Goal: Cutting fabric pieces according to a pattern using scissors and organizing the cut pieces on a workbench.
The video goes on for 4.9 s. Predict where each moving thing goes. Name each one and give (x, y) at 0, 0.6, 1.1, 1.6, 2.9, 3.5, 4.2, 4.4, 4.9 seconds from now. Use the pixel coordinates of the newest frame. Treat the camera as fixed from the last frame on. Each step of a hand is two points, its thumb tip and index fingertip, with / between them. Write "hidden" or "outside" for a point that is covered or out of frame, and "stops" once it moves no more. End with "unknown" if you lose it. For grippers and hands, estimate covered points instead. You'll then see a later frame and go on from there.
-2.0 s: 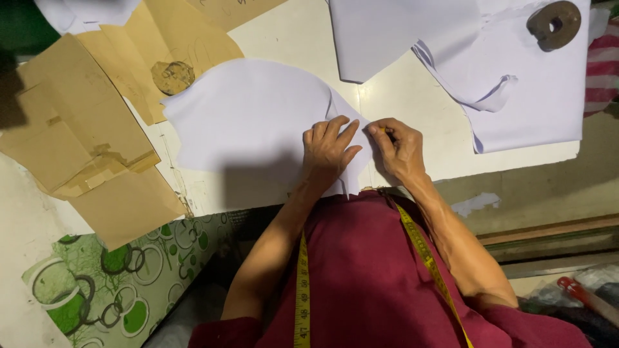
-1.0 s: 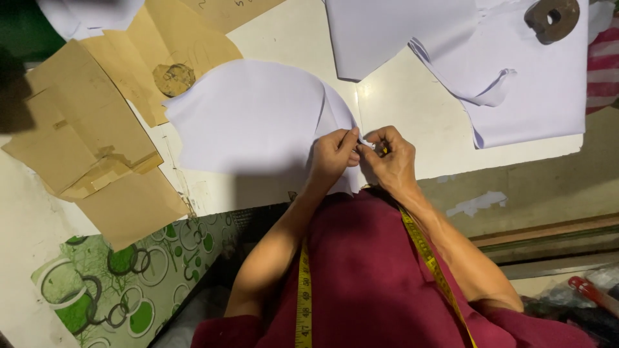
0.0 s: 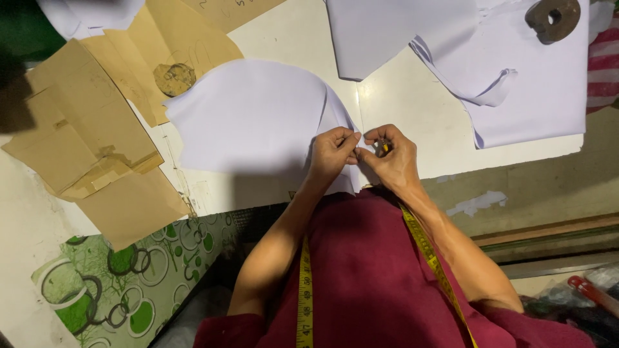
short yellow pencil: (384, 147) (389, 148) hidden hidden hidden (406, 149) hidden hidden hidden
left hand: (359, 135)/(361, 141) (358, 142)/(360, 139) (300, 151)/(307, 139) (317, 152)/(305, 137) (365, 141)/(365, 124) (351, 129)/(340, 109) (373, 144)/(371, 122) (371, 144)/(370, 122) (362, 142)/(373, 127)
right hand: (358, 150)/(367, 139) (366, 143)/(369, 137) (385, 119)/(370, 124) (311, 144)/(313, 142) (384, 121)/(380, 125) (417, 134)/(411, 144) (388, 119)/(387, 126) (391, 117)/(389, 124) (370, 154)/(370, 149)

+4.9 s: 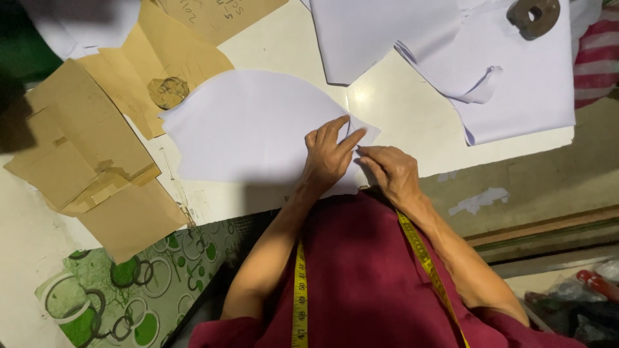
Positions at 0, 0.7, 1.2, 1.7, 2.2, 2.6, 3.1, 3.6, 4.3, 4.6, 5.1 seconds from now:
white cut fabric sleeve pieces: (265, 136) (264, 138) (268, 136) (273, 137) (297, 135) (275, 130) (250, 125) (298, 119) outside outside outside
short yellow pencil: hidden (389, 125) (395, 134) (400, 144) (405, 153) (387, 154) (443, 188) (535, 216) hidden hidden hidden
left hand: (352, 145)/(361, 130) (345, 147)/(352, 138) (342, 148)/(346, 125) (315, 149)/(295, 122) (352, 182)/(333, 138) (276, 154)/(270, 124) (299, 146)/(272, 122) (311, 135)/(305, 129) outside outside outside
right hand: (360, 156)/(360, 151) (395, 122)/(391, 124) (416, 127)/(404, 139) (361, 146)/(371, 135) (376, 156)/(384, 145) (355, 152)/(359, 147) (421, 179)/(423, 179) (518, 204)/(519, 207) outside outside outside

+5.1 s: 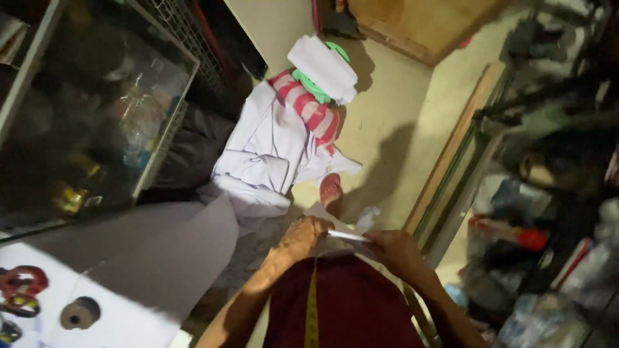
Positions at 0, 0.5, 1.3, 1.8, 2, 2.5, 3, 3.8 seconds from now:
white cut fabric sleeve pieces: (346, 238) (362, 135) (331, 71) stops
left hand: (324, 228)/(325, 237) (338, 127)/(339, 127) (320, 102)/(302, 94) (349, 271)/(341, 267) (360, 264)/(354, 263) (331, 319)/(328, 315) outside outside
right hand: (363, 247)/(363, 240) (390, 129)/(387, 127) (357, 114)/(359, 110) (455, 174)/(465, 173) (426, 151)/(430, 148) (355, 191)/(359, 192) (287, 282)/(295, 273) outside

